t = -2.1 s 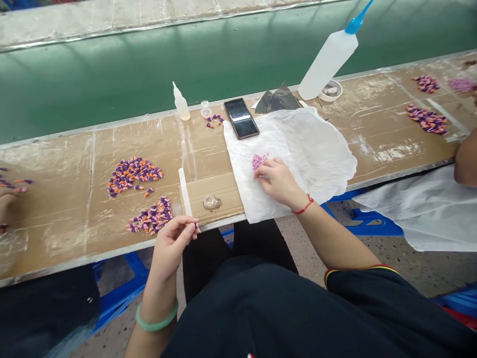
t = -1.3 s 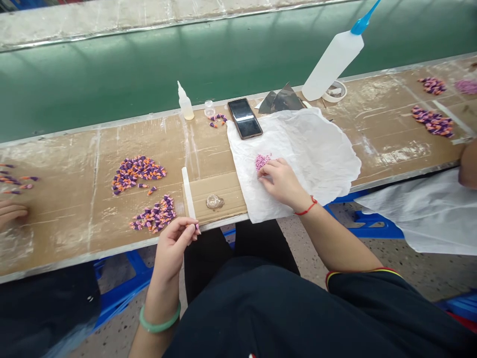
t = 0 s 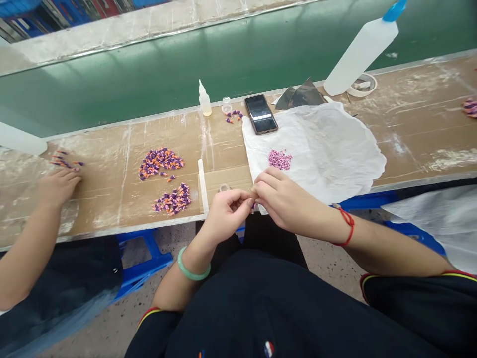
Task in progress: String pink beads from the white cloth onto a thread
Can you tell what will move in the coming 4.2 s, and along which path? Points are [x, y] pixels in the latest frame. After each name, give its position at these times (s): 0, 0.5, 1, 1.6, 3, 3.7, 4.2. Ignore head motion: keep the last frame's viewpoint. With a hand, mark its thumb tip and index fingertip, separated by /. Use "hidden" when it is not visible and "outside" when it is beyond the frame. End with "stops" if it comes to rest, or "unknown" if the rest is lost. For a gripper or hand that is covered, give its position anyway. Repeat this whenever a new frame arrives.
small purple and orange bead piece: [253, 207] [252, 206] [250, 212] [248, 208] [205, 211] [205, 218] [210, 224]
left hand: [255, 201]/[253, 211] [250, 202]/[248, 210] [255, 202]/[247, 214] [245, 205]/[243, 217] [208, 212]/[207, 210] [204, 225]/[203, 220] [212, 231]/[209, 225]
right hand: [260, 197]/[260, 209] [257, 199]/[260, 209] [253, 206]/[255, 214] [254, 206]/[257, 212] [227, 190]/[236, 190] [220, 216]/[218, 221] [224, 223]/[224, 231]

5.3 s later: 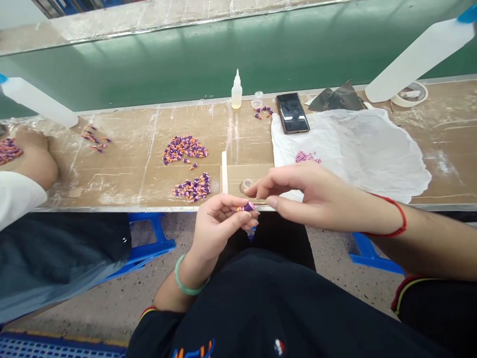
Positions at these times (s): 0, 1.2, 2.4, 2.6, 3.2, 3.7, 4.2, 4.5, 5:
small purple and orange bead piece: hidden [189, 159] [254, 212] [272, 206] [286, 198] [288, 200] [247, 207] [241, 208] [235, 199]
left hand: [253, 212]/[245, 206] [187, 160]/[186, 159] [255, 207]/[252, 212] [274, 202]/[274, 208] [286, 196]/[283, 202] [287, 197]/[283, 204] [253, 209]/[246, 209] [246, 209]/[241, 209] [237, 201]/[234, 200]
right hand: [267, 201]/[262, 209] [324, 171]/[319, 174] [299, 170]/[296, 174] [299, 174]/[294, 178] [294, 192]/[291, 200] [292, 196]/[300, 202] [259, 184]/[265, 189] [253, 182]/[256, 185] [247, 185]/[254, 188]

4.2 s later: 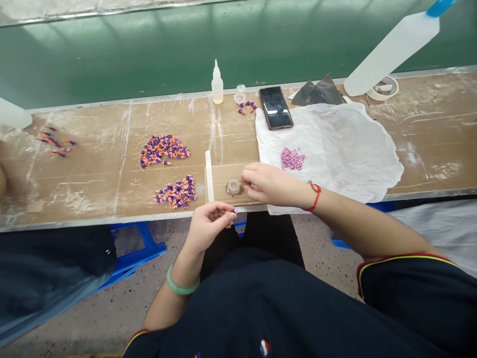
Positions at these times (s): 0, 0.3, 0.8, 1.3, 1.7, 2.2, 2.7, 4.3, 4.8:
small purple and orange bead piece: [234, 212] [228, 213] [219, 206] [226, 210] [232, 214] [231, 214] [232, 211] hidden hidden
left hand: [239, 214]/[233, 213] [233, 214]/[228, 214] [221, 209]/[219, 207] [228, 216]/[224, 210] [236, 221]/[228, 213] [235, 220]/[229, 217] [235, 215]/[232, 212] [157, 174]/[168, 175] [179, 187]/[179, 188]
right hand: [246, 186]/[252, 191] [239, 184]/[243, 187] [231, 189]/[239, 193] [237, 208]/[242, 215] [241, 213]/[246, 220] [240, 215]/[253, 223] [242, 209]/[248, 219] unknown

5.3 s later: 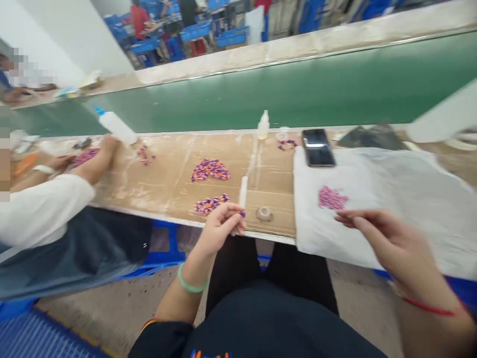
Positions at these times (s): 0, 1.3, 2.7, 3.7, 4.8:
small purple and orange bead piece: [242, 214] [266, 240] [293, 235] [270, 230] [252, 224]
left hand: [245, 215]/[242, 213] [269, 230]/[266, 237] [298, 224]/[288, 234] [273, 228]/[267, 231] [255, 227]/[251, 226]

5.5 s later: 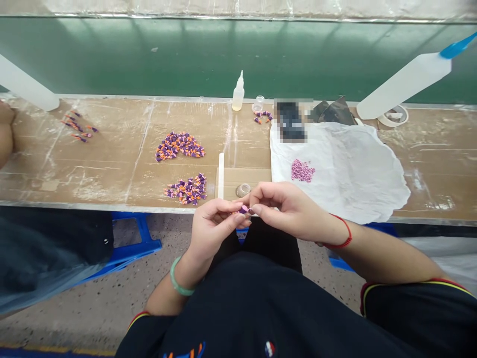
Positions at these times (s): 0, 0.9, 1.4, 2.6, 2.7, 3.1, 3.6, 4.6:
small purple and orange bead piece: hidden hidden hidden [196, 158] [208, 167] [239, 194] [237, 206] [264, 214]
left hand: [246, 215]/[239, 211] [254, 218]/[244, 214] [239, 206]/[241, 208] [197, 157]/[199, 154] [208, 167]/[207, 164] [239, 194]/[235, 195] [237, 204]/[231, 206] [266, 208]/[261, 216]
right hand: [252, 211]/[256, 216] [258, 212]/[266, 222] [276, 196]/[270, 199] [335, 174]/[328, 176] [332, 175]/[326, 177] [300, 181]/[294, 183] [302, 183]/[297, 186] [294, 188]/[292, 194]

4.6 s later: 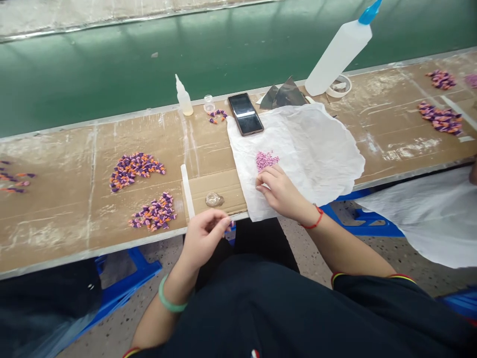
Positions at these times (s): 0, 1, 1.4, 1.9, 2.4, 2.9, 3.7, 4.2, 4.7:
small purple and orange bead piece: [231, 225] [248, 220] [245, 227] [245, 224] [213, 222] [197, 229] [189, 225] [198, 240] [206, 241]
left hand: [232, 218]/[230, 226] [248, 218]/[246, 225] [249, 217]/[241, 227] [240, 222]/[241, 235] [213, 221]/[216, 224] [201, 230]/[197, 230] [193, 228]/[190, 226] [200, 250]/[195, 244] [208, 249]/[203, 243]
right hand: [260, 185]/[259, 191] [252, 213]/[256, 222] [254, 222]/[248, 226] [252, 222]/[257, 231] [239, 213]/[245, 220] [217, 196]/[224, 200] [204, 209]/[214, 213] [208, 237]/[214, 242] [218, 239]/[219, 247]

